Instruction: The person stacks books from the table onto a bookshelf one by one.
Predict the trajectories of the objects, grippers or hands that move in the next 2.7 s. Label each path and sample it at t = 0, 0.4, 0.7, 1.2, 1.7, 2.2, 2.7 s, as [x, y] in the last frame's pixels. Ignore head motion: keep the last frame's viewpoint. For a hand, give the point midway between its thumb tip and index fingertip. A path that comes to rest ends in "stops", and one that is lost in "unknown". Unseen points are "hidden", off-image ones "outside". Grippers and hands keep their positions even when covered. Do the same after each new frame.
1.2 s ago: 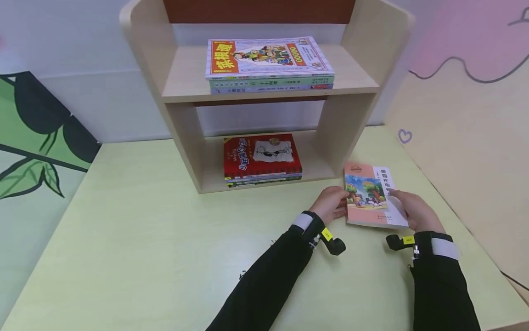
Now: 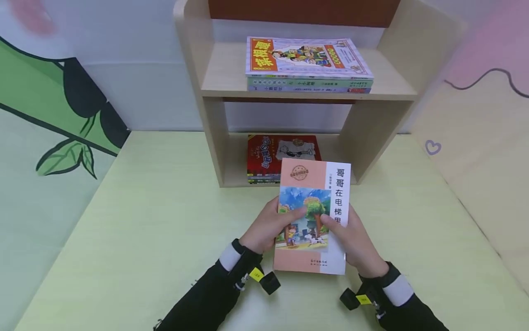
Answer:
pink paperback book with illustrated cover: [312, 216] [276, 212] [282, 203] [287, 229] [285, 237] [296, 212] hidden
left hand: [295, 200] [260, 200] [259, 194] [270, 231] [270, 233] [246, 215] unknown
right hand: [317, 206] [281, 203] [288, 198] [295, 230] [299, 231] [337, 203] unknown

